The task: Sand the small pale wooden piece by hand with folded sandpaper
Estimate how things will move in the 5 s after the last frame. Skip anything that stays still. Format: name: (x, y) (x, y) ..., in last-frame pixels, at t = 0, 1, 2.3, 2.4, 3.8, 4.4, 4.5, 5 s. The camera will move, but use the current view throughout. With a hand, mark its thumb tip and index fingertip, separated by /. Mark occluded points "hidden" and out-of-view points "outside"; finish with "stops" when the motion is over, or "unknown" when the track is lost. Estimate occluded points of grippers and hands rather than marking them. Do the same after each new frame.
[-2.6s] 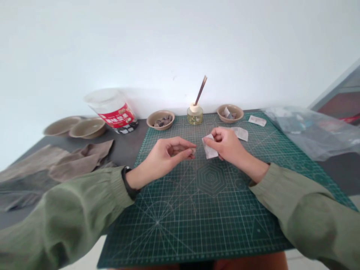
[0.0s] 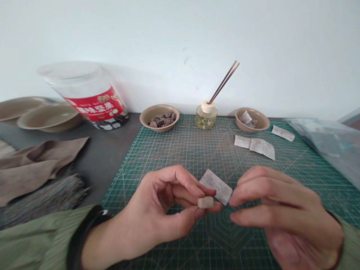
small pale wooden piece: (206, 202) (203, 192) (202, 197) stops
folded grey sandpaper: (216, 186) (224, 178) (219, 203) (218, 203) (218, 202) (218, 203) stops
left hand: (210, 212)/(197, 203) (204, 196)/(204, 194) (200, 197)/(200, 201) (201, 197)/(200, 202) (198, 198)/(199, 203) stops
right hand: (203, 209)/(209, 190) (211, 172)/(216, 181) (205, 190)/(219, 199) (205, 190)/(219, 200) (201, 194)/(217, 196) (204, 194)/(217, 199) stops

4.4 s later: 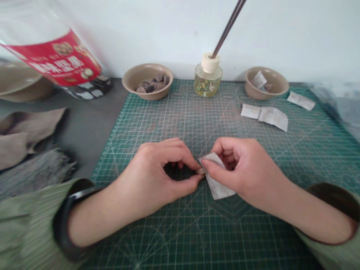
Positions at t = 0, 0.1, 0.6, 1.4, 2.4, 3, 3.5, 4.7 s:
folded grey sandpaper: (217, 176) (216, 178) (218, 179) (217, 176) (214, 178) (217, 179) (216, 176) (209, 168)
left hand: (195, 173)/(197, 177) (196, 173)/(197, 177) (196, 173)/(198, 177) (195, 173)/(199, 175) (195, 173)/(197, 176) (194, 173)/(196, 176) (193, 173)/(195, 176) (197, 169)/(198, 170)
right hand: (202, 167)/(216, 173) (202, 167)/(215, 173) (203, 167)/(214, 174) (201, 164)/(212, 171) (202, 164)/(215, 174) (203, 165)/(216, 173) (201, 165)/(214, 172) (195, 171)/(213, 163)

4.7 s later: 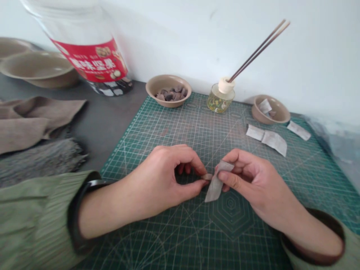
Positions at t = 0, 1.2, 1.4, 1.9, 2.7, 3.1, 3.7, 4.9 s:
folded grey sandpaper: (217, 180) (222, 181) (221, 182) (227, 168) (219, 163) (221, 166) (219, 156) (224, 173)
left hand: (202, 179)/(204, 180) (202, 178)/(204, 178) (201, 181)/(201, 182) (206, 174)/(215, 168) (227, 183)/(213, 149) (224, 186)/(220, 150) (225, 165)/(207, 158) (232, 193)/(198, 158)
right hand: (204, 181)/(221, 176) (202, 180)/(219, 177) (202, 179)/(218, 180) (209, 167)/(221, 166) (212, 161)/(217, 149) (213, 159)/(228, 157) (223, 155)/(240, 151) (214, 204)/(218, 166)

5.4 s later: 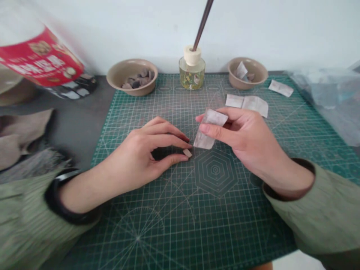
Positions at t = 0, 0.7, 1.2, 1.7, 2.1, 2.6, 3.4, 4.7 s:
folded grey sandpaper: (209, 128) (198, 155) (200, 157) (199, 157) (202, 161) (201, 160) (199, 157) (202, 164)
left hand: (188, 156)/(190, 155) (186, 158)/(185, 158) (186, 158)/(185, 160) (186, 158)/(184, 161) (186, 158)/(185, 160) (186, 159)/(184, 161) (181, 156)/(182, 161) (182, 158)/(186, 163)
right hand: (187, 132)/(196, 125) (179, 149)/(195, 155) (179, 154)/(190, 152) (179, 156)/(193, 155) (186, 155)/(194, 156) (187, 153)/(192, 156) (191, 153)/(193, 157) (192, 155)/(195, 159)

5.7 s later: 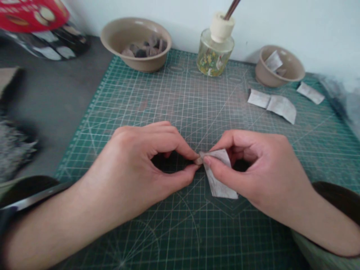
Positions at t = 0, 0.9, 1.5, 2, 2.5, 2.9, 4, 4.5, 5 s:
folded grey sandpaper: (219, 173) (219, 165) (215, 164) (214, 164) (216, 163) (215, 162) (215, 166) (215, 167) (217, 165)
right hand: (203, 157)/(210, 165) (189, 159)/(212, 160) (197, 152)/(207, 159) (197, 154)/(206, 161) (195, 152)/(210, 158) (192, 148)/(208, 155) (195, 149)/(205, 156) stops

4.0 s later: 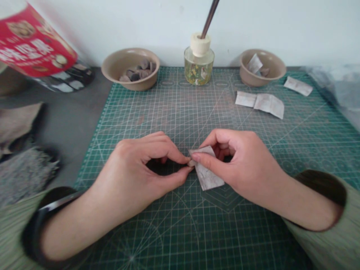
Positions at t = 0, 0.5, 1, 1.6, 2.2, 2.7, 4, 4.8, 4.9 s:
small pale wooden piece: (191, 163) (192, 164) (193, 162) (189, 162) (193, 161) (191, 162) (184, 156) (184, 131) (196, 141)
folded grey sandpaper: (207, 167) (207, 168) (209, 166) (202, 163) (208, 166) (205, 165) (228, 128) (236, 140) (236, 140)
left hand: (185, 163)/(187, 168) (185, 164)/(187, 169) (185, 164)/(188, 168) (186, 164)/(187, 168) (186, 164)/(189, 168) (187, 165)/(187, 169) (175, 158)/(193, 157) (199, 141)/(191, 131) (209, 160)/(185, 146)
right hand: (189, 153)/(198, 159) (189, 153)/(198, 158) (191, 154)/(200, 159) (189, 152)/(199, 160) (190, 153)/(199, 159) (189, 155)/(199, 161) (217, 116)/(223, 120) (224, 122)/(216, 103) (222, 145)/(203, 133)

